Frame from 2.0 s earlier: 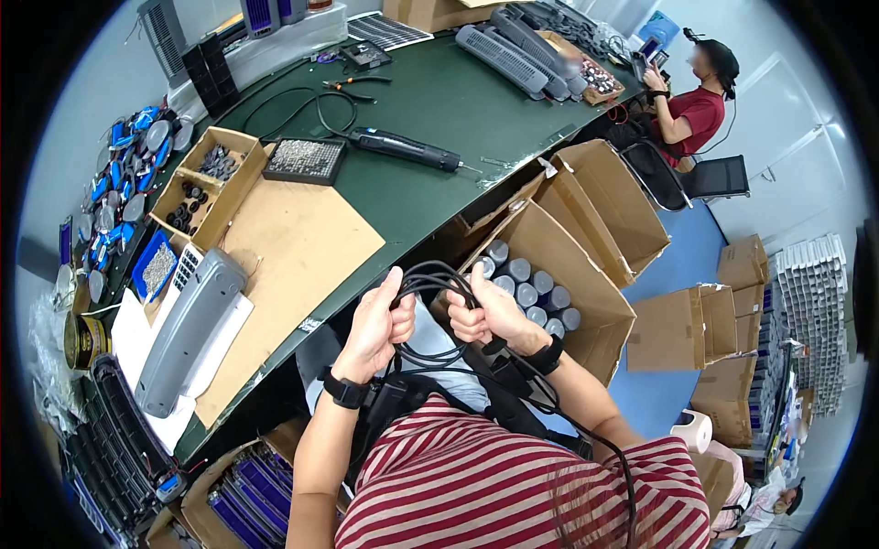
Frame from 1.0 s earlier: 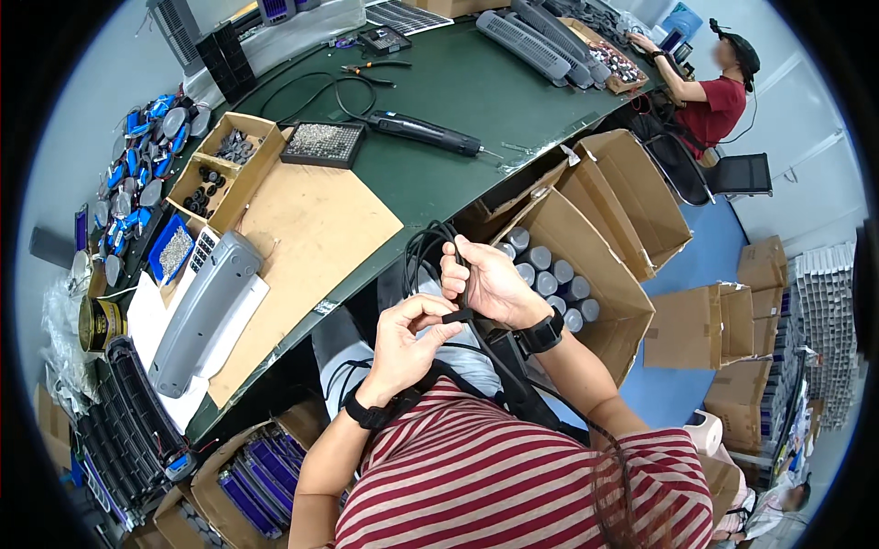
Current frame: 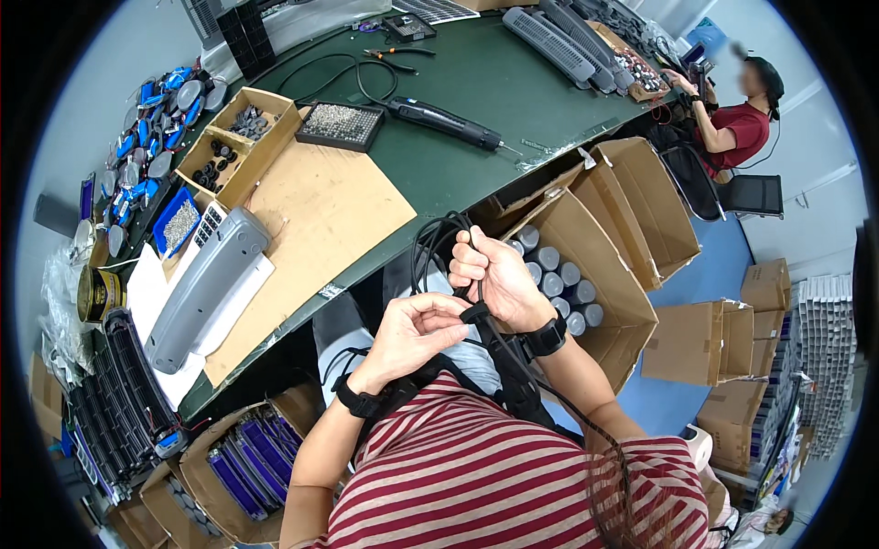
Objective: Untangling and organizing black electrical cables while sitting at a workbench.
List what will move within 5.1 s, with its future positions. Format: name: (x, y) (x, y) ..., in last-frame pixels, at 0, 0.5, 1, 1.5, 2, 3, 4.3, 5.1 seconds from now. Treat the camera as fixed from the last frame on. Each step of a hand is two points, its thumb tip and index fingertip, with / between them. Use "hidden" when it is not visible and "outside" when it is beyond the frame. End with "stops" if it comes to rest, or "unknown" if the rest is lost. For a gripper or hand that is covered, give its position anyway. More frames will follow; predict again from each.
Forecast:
coiled black cable with strap: (439, 236) (440, 236) (437, 237) (443, 236) (434, 236) (428, 238) (425, 242) (411, 249)
left hand: (465, 332)/(466, 314) (461, 320)/(465, 309) (474, 332)/(460, 326) (456, 324)/(457, 329) (459, 325)/(468, 323) (449, 338)/(458, 322) (420, 333)/(434, 321) (426, 278)/(431, 259)
right hand: (475, 224)/(465, 239) (472, 227)/(463, 241) (463, 235)/(448, 251) (471, 230)/(459, 248) (458, 235)/(441, 256) (464, 227)/(449, 250) (456, 237)/(441, 261) (421, 264)/(405, 275)

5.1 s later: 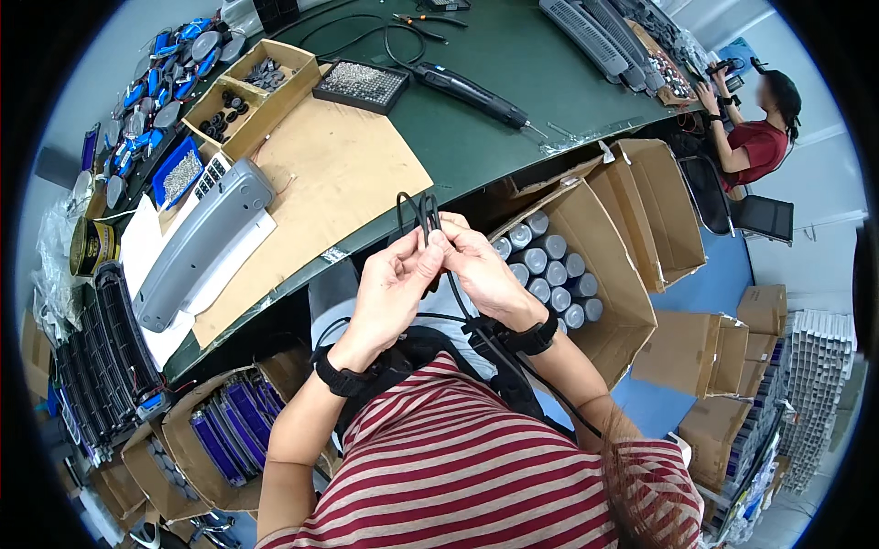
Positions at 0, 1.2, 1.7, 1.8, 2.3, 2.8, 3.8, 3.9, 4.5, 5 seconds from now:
coiled black cable with strap: (424, 217) (383, 249) (381, 255) (383, 256) (382, 256) (404, 258) (386, 256) (387, 257) (386, 263) (384, 265)
left hand: (439, 250)/(445, 230) (351, 238)/(369, 256) (328, 239)/(345, 255) (332, 240)/(349, 255) (321, 237)/(335, 249) (455, 325)/(418, 292) (322, 235)/(338, 255) (319, 236)/(336, 257) (313, 241)/(335, 266) (307, 238)/(325, 266)
right hand: (433, 234)/(414, 244) (418, 315)/(417, 304) (457, 278)/(444, 253) (435, 308)/(421, 275) (445, 346)/(444, 335) (456, 279)/(459, 269) (456, 282)/(444, 248) (461, 303)/(450, 269) (444, 338)/(430, 330) (446, 362)/(438, 360)

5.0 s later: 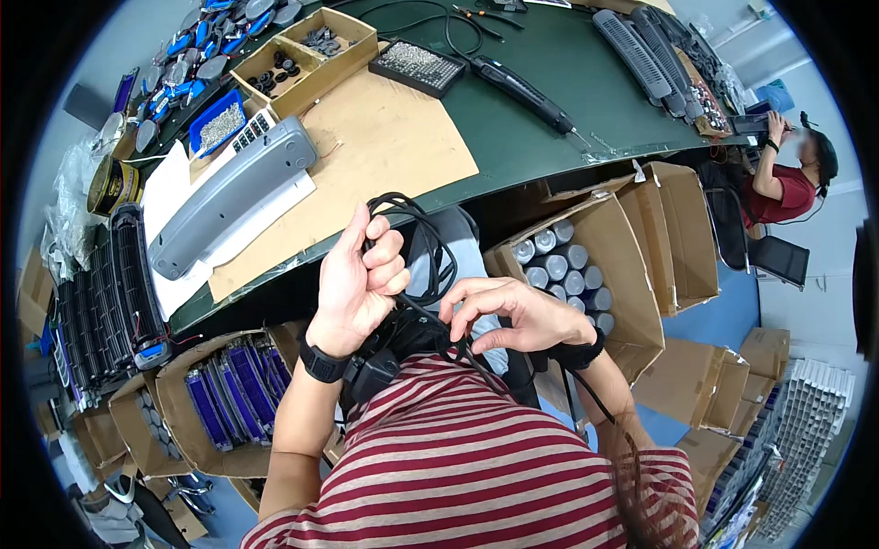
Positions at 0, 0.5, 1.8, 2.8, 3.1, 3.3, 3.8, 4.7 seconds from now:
coiled black cable with strap: (426, 240) (439, 229) (420, 218) (407, 209) (404, 207) (410, 226) (402, 236) (417, 225)
left hand: (350, 202)/(365, 233) (400, 183)/(401, 227) (368, 206)/(384, 242) (374, 207)/(393, 249) (376, 207)/(394, 248) (368, 206)/(385, 244) (337, 197)/(365, 221) (421, 297)/(409, 293)
right hand: (471, 347)/(466, 343) (450, 289)/(442, 282) (429, 313)/(420, 300) (435, 230)/(418, 232) (425, 241)/(413, 230) (435, 288)/(436, 268) (413, 300)/(419, 257) (438, 267)/(439, 221)

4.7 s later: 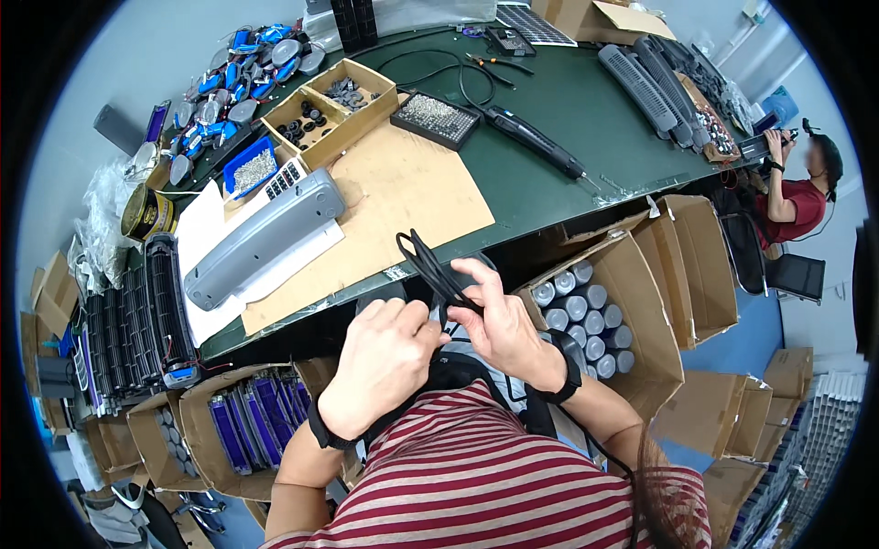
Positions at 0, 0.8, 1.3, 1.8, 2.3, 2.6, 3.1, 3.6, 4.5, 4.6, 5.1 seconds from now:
coiled black cable with strap: (437, 274) (438, 267) (439, 282) (438, 285) (440, 279) (444, 277) (429, 279) (437, 272) (545, 305) (546, 305) (542, 368)
left hand: (440, 340)/(429, 337) (471, 299)/(477, 272) (476, 317)/(471, 296) (476, 316)/(473, 300) (466, 307)/(464, 281) (454, 310)/(456, 280) (451, 314)/(432, 268) (455, 296)/(451, 284) (229, 295)/(246, 285) (188, 305)/(205, 292) (254, 408)/(253, 403)
right hand: (456, 312)/(457, 271) (478, 293)/(478, 288) (491, 284)/(487, 284) (461, 295)/(455, 294) (461, 323)/(466, 286) (456, 321)/(462, 293) (469, 317)/(447, 275) (463, 310)/(460, 282) (564, 273)/(561, 264) (570, 256)/(569, 244) (451, 338)/(454, 332)

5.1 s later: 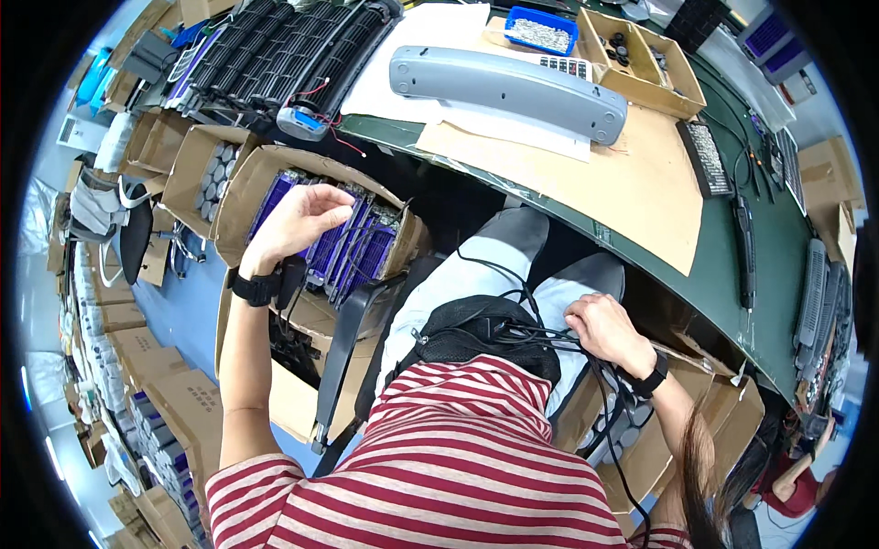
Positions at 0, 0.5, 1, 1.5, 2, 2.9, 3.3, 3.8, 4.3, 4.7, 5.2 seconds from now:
long black cable: (488, 264) (483, 258) (473, 236) (439, 220) (546, 155) (567, 228) (470, 184) (547, 252) (551, 231) (556, 235) (553, 216)
left hand: (351, 211)/(353, 206) (389, 227)/(388, 216) (410, 231)/(401, 231) (300, 190)/(293, 197) (432, 175)/(420, 170) (446, 310)/(432, 303) (552, 304)/(561, 287) (533, 218)/(521, 243) (538, 212)/(523, 237) (468, 285)/(450, 289) (366, 198)/(400, 221)
right hand: (569, 318)/(572, 315) (504, 281)/(498, 266) (559, 271)/(546, 260) (573, 279)/(562, 267) (600, 255)/(585, 231) (638, 262)/(629, 231) (569, 292)/(532, 281) (585, 292)/(563, 286) (576, 264)/(561, 280) (622, 260)/(610, 274) (629, 275)/(617, 291)

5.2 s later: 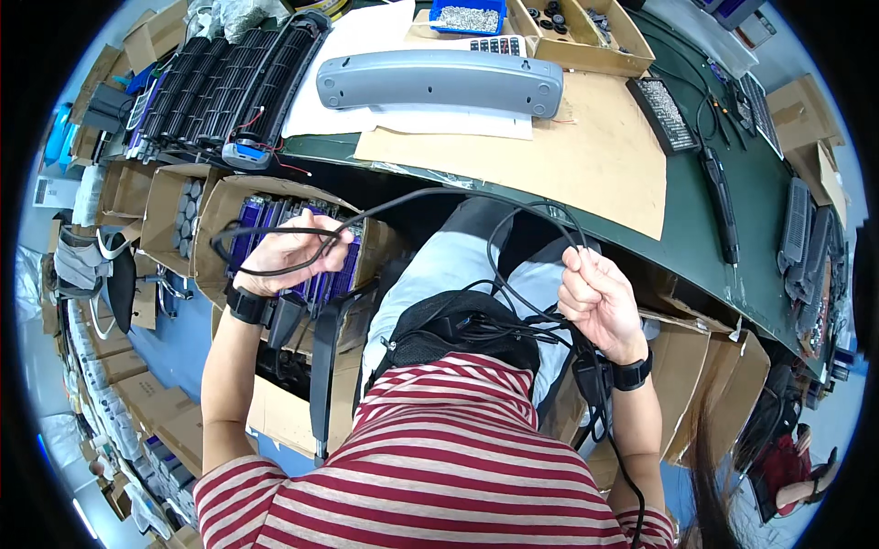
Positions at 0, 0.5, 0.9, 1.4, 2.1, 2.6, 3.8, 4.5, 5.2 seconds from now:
long black cable: (501, 202) (515, 189) (556, 208) (565, 209) (577, 217) (582, 227) (614, 204) (594, 213) (558, 254)
left hand: (308, 220)/(346, 235) (261, 208)/(276, 200) (311, 288)/(305, 286) (502, 321)/(476, 315) (459, 271)/(480, 250) (504, 255)/(520, 207) (437, 215)/(452, 198) (469, 318)/(501, 298) (438, 242)/(462, 214)
right hand: (589, 251)/(577, 269) (611, 250)/(600, 257) (608, 255)/(596, 257) (587, 267)/(582, 259) (587, 251)/(570, 267) (592, 249)/(579, 289) (620, 258)/(606, 275) (596, 241)/(568, 256) (575, 284)/(560, 306)

